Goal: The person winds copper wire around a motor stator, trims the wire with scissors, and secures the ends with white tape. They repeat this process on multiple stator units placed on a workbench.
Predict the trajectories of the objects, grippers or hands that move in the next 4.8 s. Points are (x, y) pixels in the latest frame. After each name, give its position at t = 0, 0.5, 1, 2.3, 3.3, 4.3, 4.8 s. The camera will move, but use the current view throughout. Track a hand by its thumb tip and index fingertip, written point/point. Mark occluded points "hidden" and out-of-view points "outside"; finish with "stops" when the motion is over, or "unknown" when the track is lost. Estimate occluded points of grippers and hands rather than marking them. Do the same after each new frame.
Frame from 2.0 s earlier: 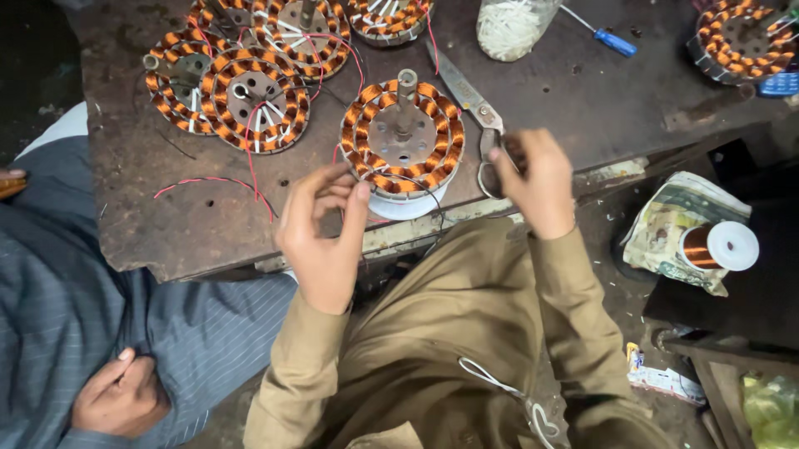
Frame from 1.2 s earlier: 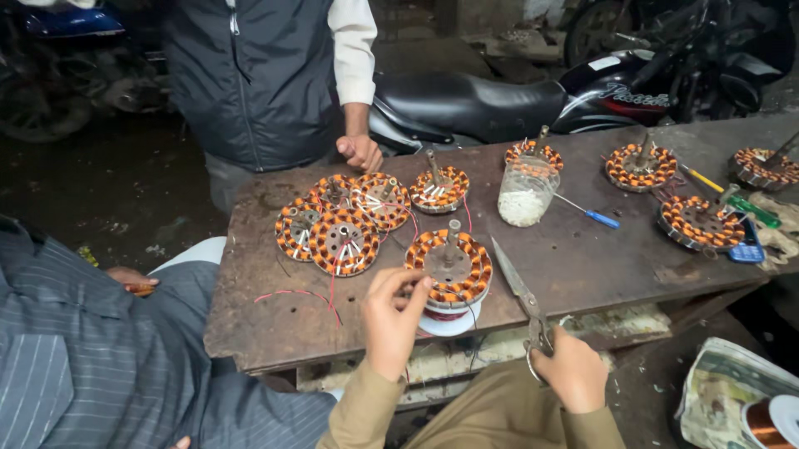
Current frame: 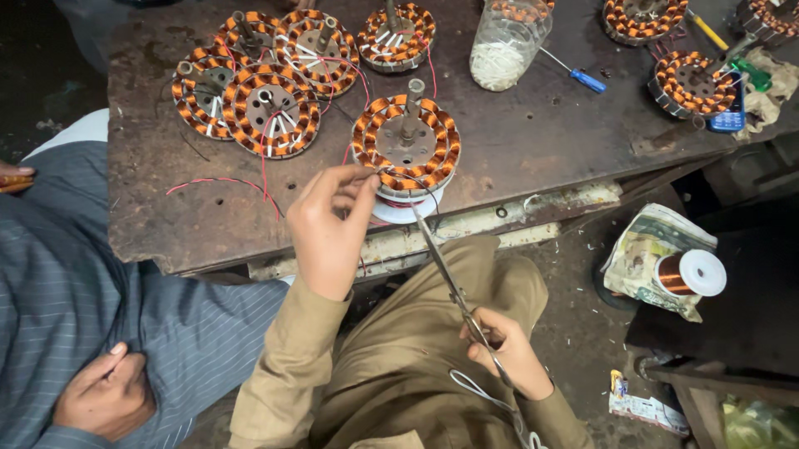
large metal scissors: (462, 303) (472, 284) (489, 286) (503, 324) (461, 288) (564, 200) (519, 120)
left hand: (374, 182)/(364, 170) (384, 203)/(382, 192) (384, 207)/(385, 192) (365, 172)/(363, 172) (364, 199)/(365, 187) (393, 187)/(392, 144) (339, 120)/(340, 84)
right hand: (463, 353)/(466, 340) (479, 336)/(493, 329) (494, 342)/(518, 336) (516, 394)/(529, 379) (467, 351)/(485, 340) (541, 240)/(579, 269) (512, 178)/(549, 162)

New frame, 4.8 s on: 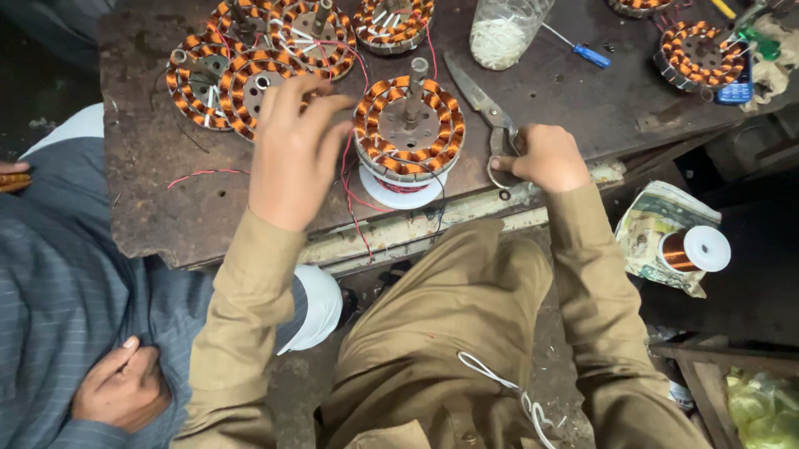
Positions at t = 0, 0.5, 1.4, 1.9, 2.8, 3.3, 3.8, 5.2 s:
short red wire piece: (215, 171) (215, 171) (215, 171) (215, 171) (212, 175) hidden hidden (576, 129)
left hand: (345, 127)/(346, 100) (382, 168)/(390, 147) (399, 160)/(399, 141) (266, 189)/(251, 177) (280, 214)/(281, 203) (272, 215)/(273, 207) (337, 231)/(328, 223) (223, 190)/(217, 186)
right hand: (490, 164)/(522, 150) (440, 201)/(434, 195) (463, 152)/(462, 139) (513, 256)/(500, 251) (512, 286)/(507, 291) (463, 313)/(462, 312) (373, 323)/(385, 286) (596, 87)/(596, 81)

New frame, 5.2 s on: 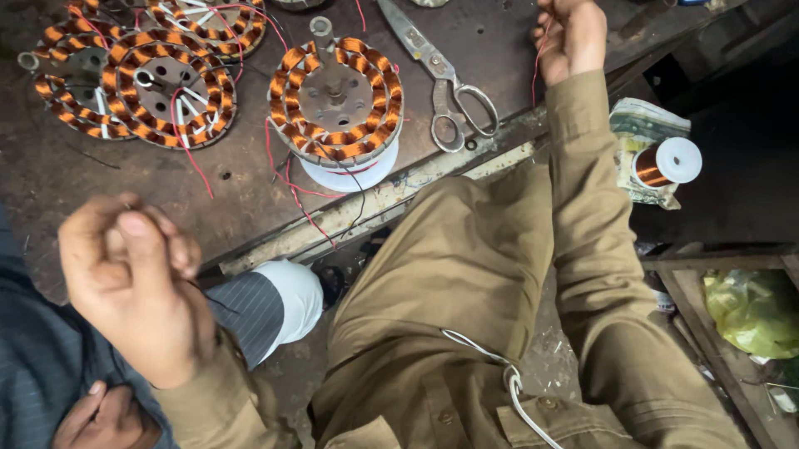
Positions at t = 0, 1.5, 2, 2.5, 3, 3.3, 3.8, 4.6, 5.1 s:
short red wire piece: (539, 56) (510, 389) (459, 381) (439, 352) (448, 283) (446, 284) (403, 124) (403, 187) (393, 289)
left hand: (137, 213)/(131, 208) (507, 105)/(508, 103) (102, 401)/(132, 422) (100, 399)/(114, 438) (218, 333)/(228, 305) (347, 106)/(350, 45) (352, 91)/(339, 62) (301, 197)/(290, 181) (357, 226)/(356, 209)
right hand: (556, 2)/outside outside outside (466, 390)/(492, 435) (558, 332)/(528, 312) (496, 236)/(481, 233) (424, 105)/(411, 115) (372, 167)/(368, 159) (378, 236)/(372, 231)

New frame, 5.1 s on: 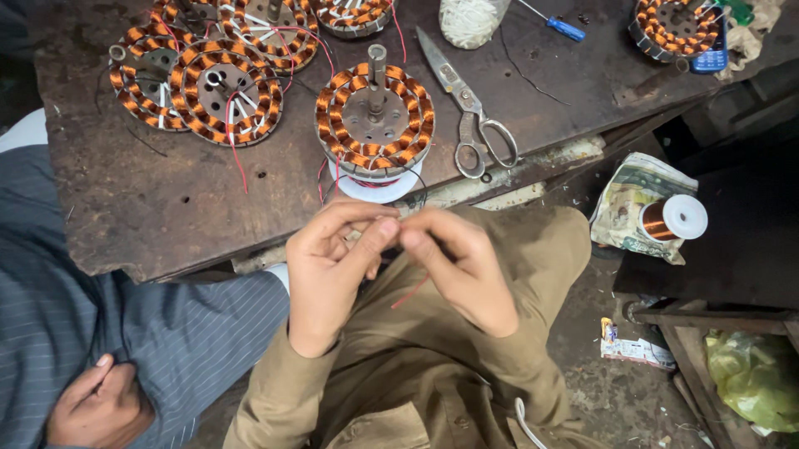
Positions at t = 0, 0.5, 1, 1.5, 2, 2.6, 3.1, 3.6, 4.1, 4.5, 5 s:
short red wire piece: (415, 288) (423, 341) (405, 282) (393, 316) (418, 299) (367, 174) (360, 160) (425, 242) (350, 162) (364, 165) (360, 163)
left hand: (389, 229)/(390, 214) (398, 284)/(400, 274) (399, 289)/(398, 274) (398, 250)/(380, 246) (360, 158)/(355, 146) (353, 184)/(347, 172) (351, 180)/(348, 164) (355, 172)/(344, 165) (332, 158)/(333, 150) (354, 169)/(347, 161) (360, 184)/(349, 173)
right hand: (406, 240)/(400, 235) (394, 305)/(422, 289) (402, 287)/(417, 277) (392, 274)/(434, 278) (393, 200)/(406, 204) (376, 171)/(375, 164) (371, 165)/(368, 156) (368, 165)/(360, 148) (358, 168)/(358, 153) (364, 169)/(363, 154) unknown

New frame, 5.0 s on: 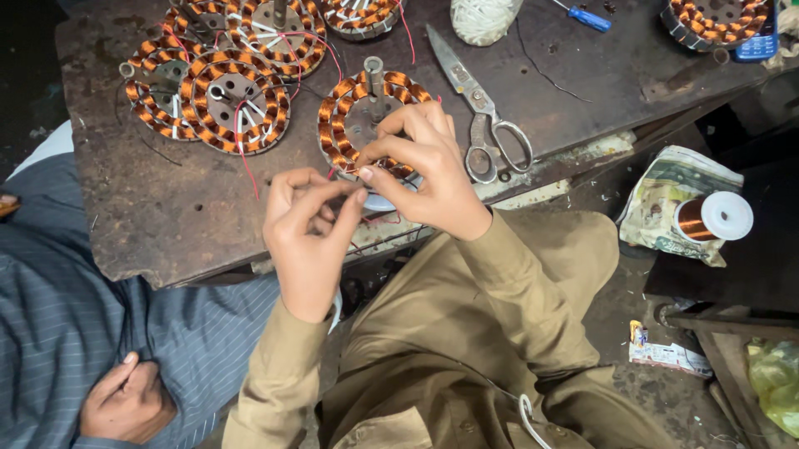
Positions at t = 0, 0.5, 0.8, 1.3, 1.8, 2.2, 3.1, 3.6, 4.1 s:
left hand: (359, 193)/(348, 183) (344, 174)/(336, 164) (358, 198)/(348, 188) (339, 156)/(330, 147) (358, 174)/(346, 164) (347, 163)/(338, 153) (348, 161)/(338, 150) (368, 193)/(354, 180) (364, 192)/(352, 182)

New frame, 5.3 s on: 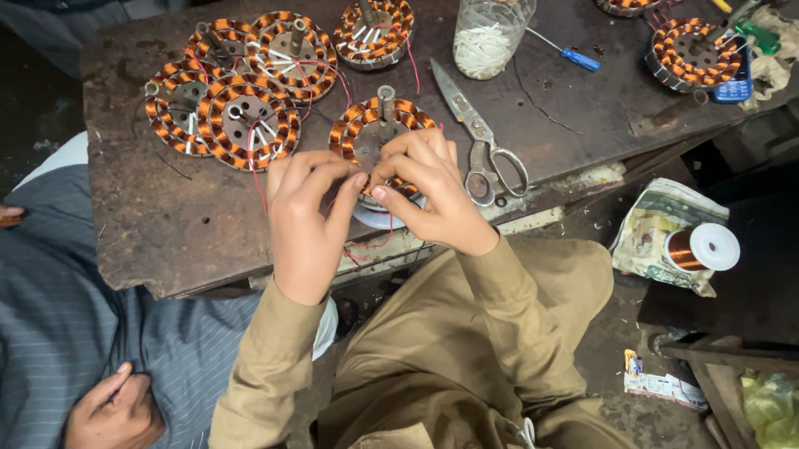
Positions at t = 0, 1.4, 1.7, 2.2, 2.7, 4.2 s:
left hand: (362, 182)/(352, 172) (373, 193)/(361, 183) (371, 202)/(362, 192) (376, 206)/(364, 196) (370, 197)/(358, 188) (368, 191)/(357, 182)

